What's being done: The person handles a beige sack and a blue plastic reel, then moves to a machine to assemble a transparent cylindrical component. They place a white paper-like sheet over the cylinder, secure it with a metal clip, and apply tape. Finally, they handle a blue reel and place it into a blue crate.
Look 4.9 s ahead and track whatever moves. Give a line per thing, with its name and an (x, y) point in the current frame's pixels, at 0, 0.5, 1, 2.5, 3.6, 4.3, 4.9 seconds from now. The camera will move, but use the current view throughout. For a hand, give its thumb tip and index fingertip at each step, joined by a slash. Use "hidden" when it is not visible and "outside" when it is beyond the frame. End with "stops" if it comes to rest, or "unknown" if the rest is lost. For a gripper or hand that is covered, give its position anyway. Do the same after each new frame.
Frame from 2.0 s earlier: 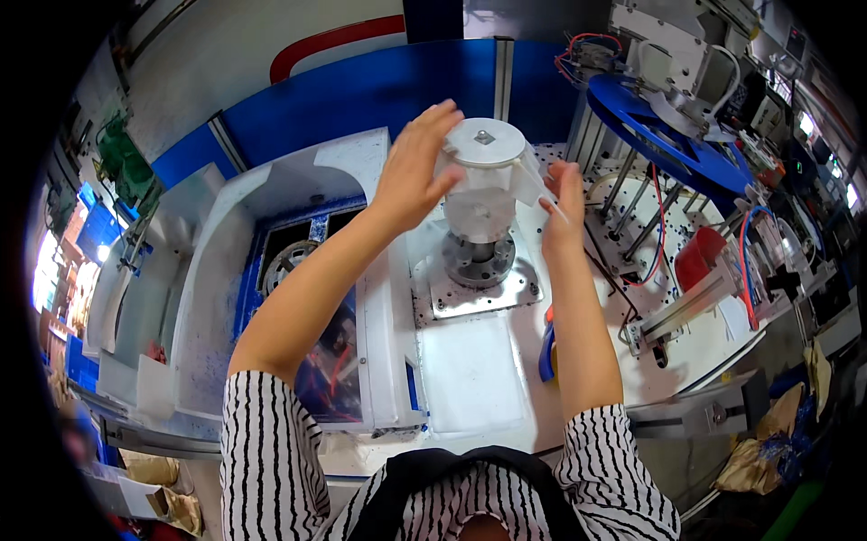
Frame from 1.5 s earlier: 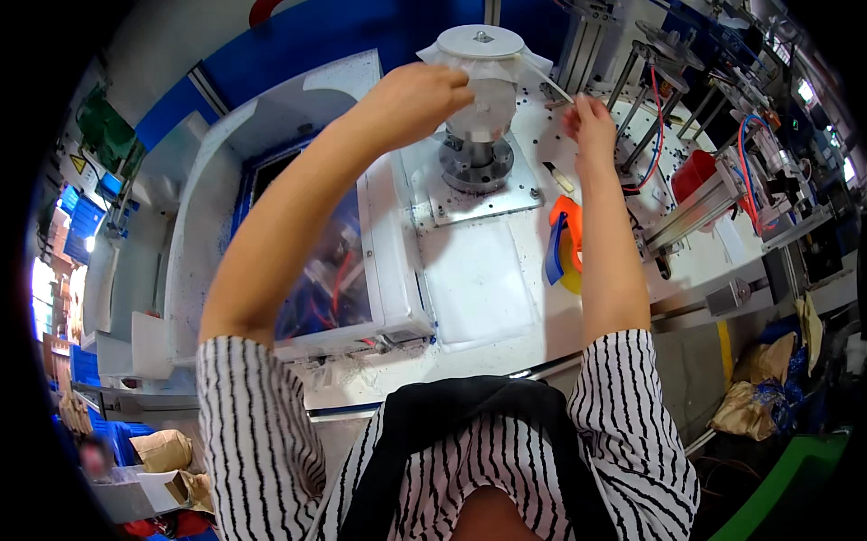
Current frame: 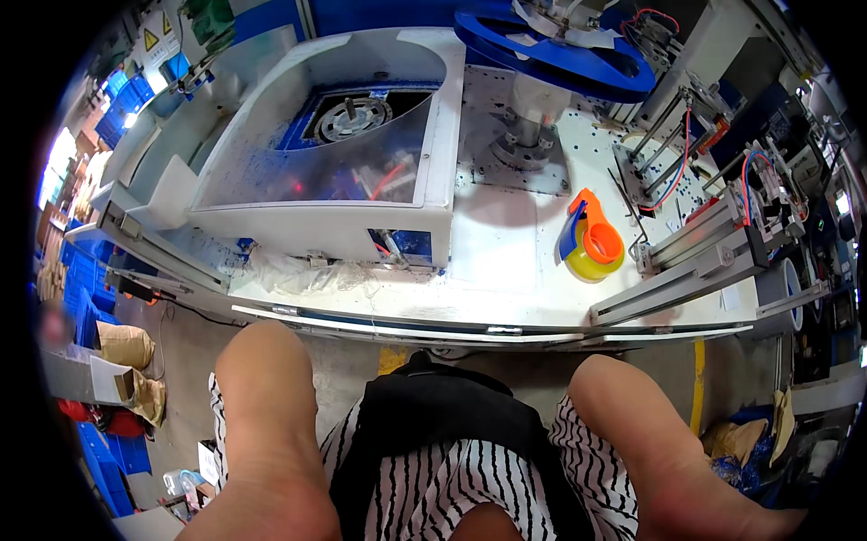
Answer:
small knife with pale handle: hidden hidden hidden (559, 100) (551, 87) (559, 113) (582, 116)
crumpled translucent plastic film: (538, 103) (538, 103) (538, 103) (541, 109) (541, 106) (533, 92) (480, 93)

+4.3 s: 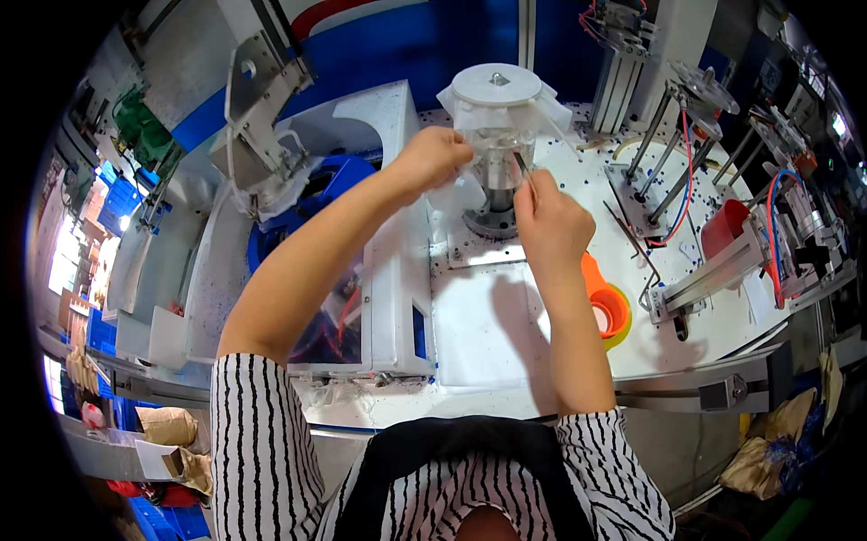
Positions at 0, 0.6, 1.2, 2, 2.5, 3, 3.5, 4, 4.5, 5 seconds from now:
orange and blue tape dispenser: (604, 304) (604, 304) (604, 304) (604, 304) (604, 304) (604, 304) (589, 291) (580, 369) (588, 448) (585, 412)
small knife with pale handle: (522, 166) (553, 159) (537, 138) hidden hidden (654, 191) (604, 256) stops
crumpled translucent plastic film: (482, 151) (424, 165) (457, 151) (457, 124) (433, 123) (413, 115) (394, 375) (525, 312) (588, 379) (593, 364)
left hand: (472, 156)/(471, 160) (444, 145)/(437, 147) (488, 130)/(475, 133) (468, 135)/(459, 138) (414, 109)/(416, 107) (399, 100)/(407, 96) (372, 381)/(378, 369) (530, 315)/(508, 271) (585, 299)/(589, 273) (549, 387)/(574, 375)
right hand: (525, 181)/(530, 184) (530, 155)/(533, 159) (515, 138)/(515, 149) (539, 113)/(541, 119) (536, 122)/(533, 120) (632, 186)/(638, 180) (571, 294)/(613, 266) (605, 403)/(612, 365) (643, 473)/(610, 422) (629, 461)/(586, 413)

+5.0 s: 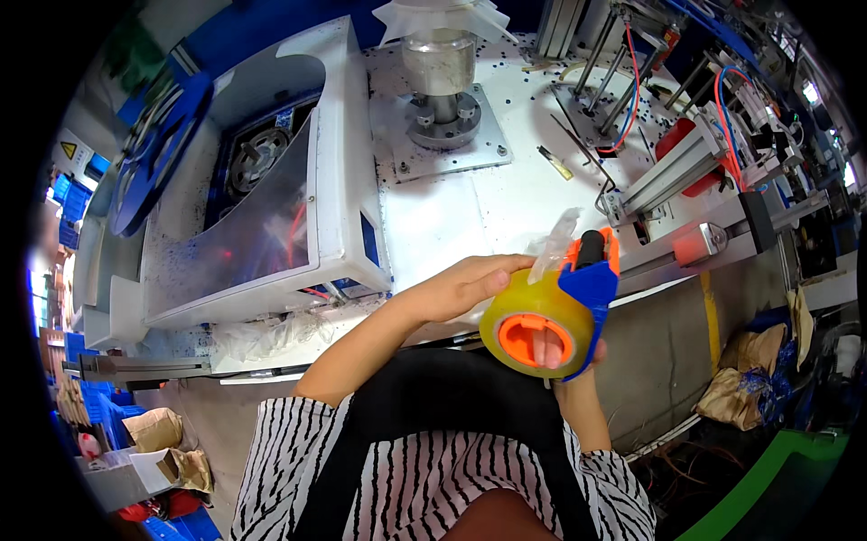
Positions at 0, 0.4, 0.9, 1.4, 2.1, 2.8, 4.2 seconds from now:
orange and blue tape dispenser: (553, 308) (563, 311) (599, 339) (549, 298) (497, 188) (562, 171) (562, 171)
crumpled translucent plastic film: (553, 246) (554, 254) (536, 196) (542, 190) hidden hidden hidden
strip of clear adhesive tape: hidden hidden hidden hidden (409, 196) (369, 84) (399, 44)
left hand: (509, 275)/(535, 269) (532, 291)/(552, 226) (536, 147)/(535, 126) (519, 246)/(520, 255) (343, 282)/(327, 262) (342, 74)/(337, 68) (399, 8)/(402, 22)
right hand: (609, 356)/(554, 306) (625, 357)/(576, 291) (634, 377)/(600, 311) (574, 357)/(543, 298) (483, 232)/(523, 204) (456, 214)/(400, 114) (396, 78)/(402, 70)

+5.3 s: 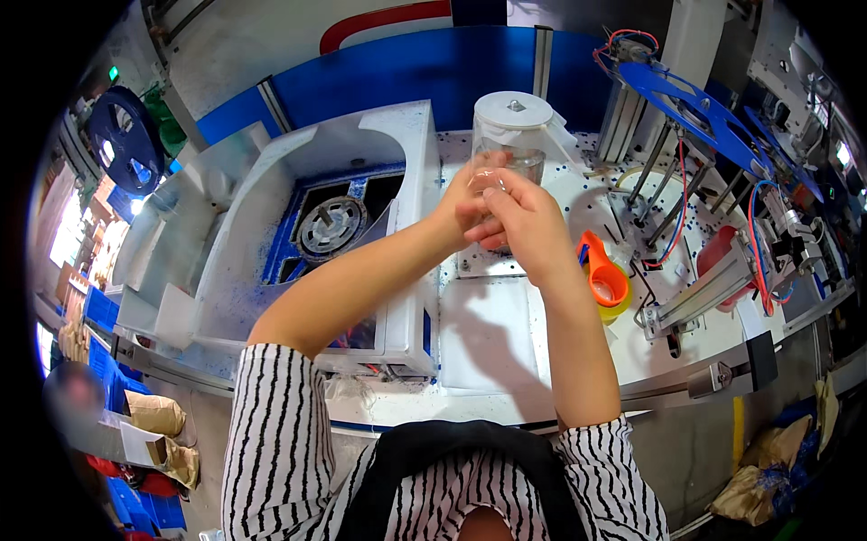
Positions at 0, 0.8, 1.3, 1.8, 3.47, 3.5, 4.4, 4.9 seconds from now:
orange and blue tape dispenser: (603, 277) (603, 277) (603, 277) (603, 277) (603, 277) (603, 277) (602, 267) (629, 255)
strip of clear adhesive tape: (490, 173) (544, 155) (540, 135) (523, 145) (512, 144) stops
left hand: (499, 156)/(506, 157) (503, 144)/(504, 152) (503, 146)/(509, 153) (478, 167)/(478, 172) (520, 157)/(455, 91) (520, 158)/(456, 92) (504, 159)/(494, 113) (594, 116)/(564, 132)
right hand: (491, 188)/(474, 181) (573, 172)/(575, 171) (567, 134)/(561, 131) (551, 123)/(553, 119) (515, 150)/(545, 122) (516, 151)/(544, 122) (569, 280)/(595, 284) (638, 269)/(628, 253)

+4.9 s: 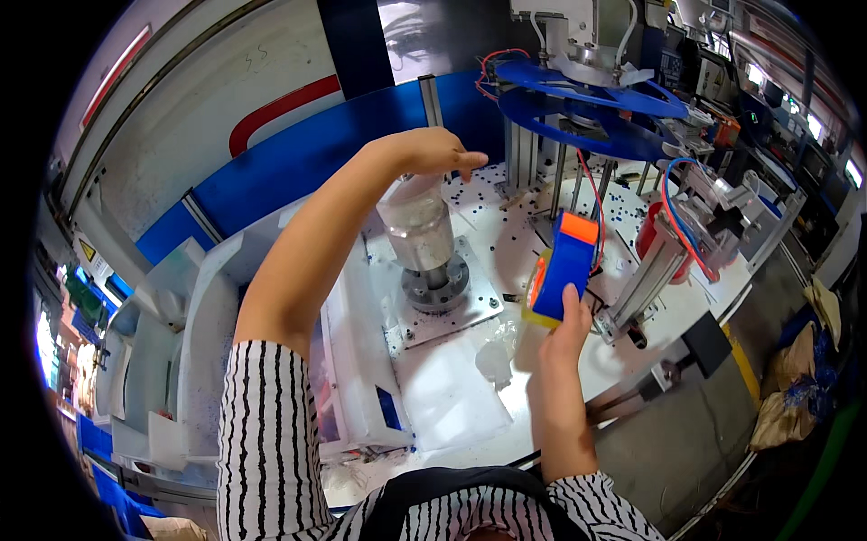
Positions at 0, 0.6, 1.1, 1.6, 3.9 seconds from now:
orange and blue tape dispenser: (558, 277) (539, 329) (481, 417) (534, 466) (528, 346)
left hand: (484, 157)/(462, 181) (481, 180)/(473, 194) (422, 377)/(419, 381) (331, 532)/(313, 502) unknown
right hand: (570, 287)/(558, 274) (601, 339)/(549, 299) (503, 482)/(500, 437) (531, 510)/(558, 477) unknown

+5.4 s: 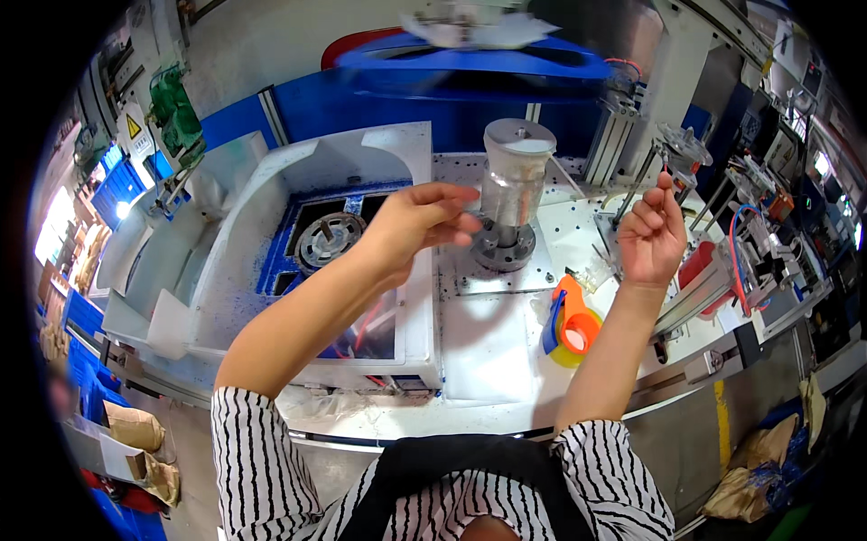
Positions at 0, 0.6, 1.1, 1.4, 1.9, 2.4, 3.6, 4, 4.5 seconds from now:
strip of clear adhesive tape: (562, 193) (505, 113) (507, 131) (502, 133) (506, 124) (496, 118) (525, 171) (526, 175) (520, 168)
left hand: (459, 203)/(469, 197) (439, 116)/(443, 116) (449, 139)/(455, 139) (461, 143)/(467, 145) (458, 137)/(460, 140) (450, 131)/(449, 135) (492, 156)/(485, 155) (513, 181)/(483, 158) (539, 179)/(477, 140)
right hand: (673, 195)/(664, 175) (570, 97)/(563, 95) (570, 116)/(561, 110) (578, 126)/(569, 121) (558, 111)/(552, 105) (550, 111)/(545, 107) (569, 162)/(561, 155) (580, 189)/(578, 179) (522, 185)/(547, 159)

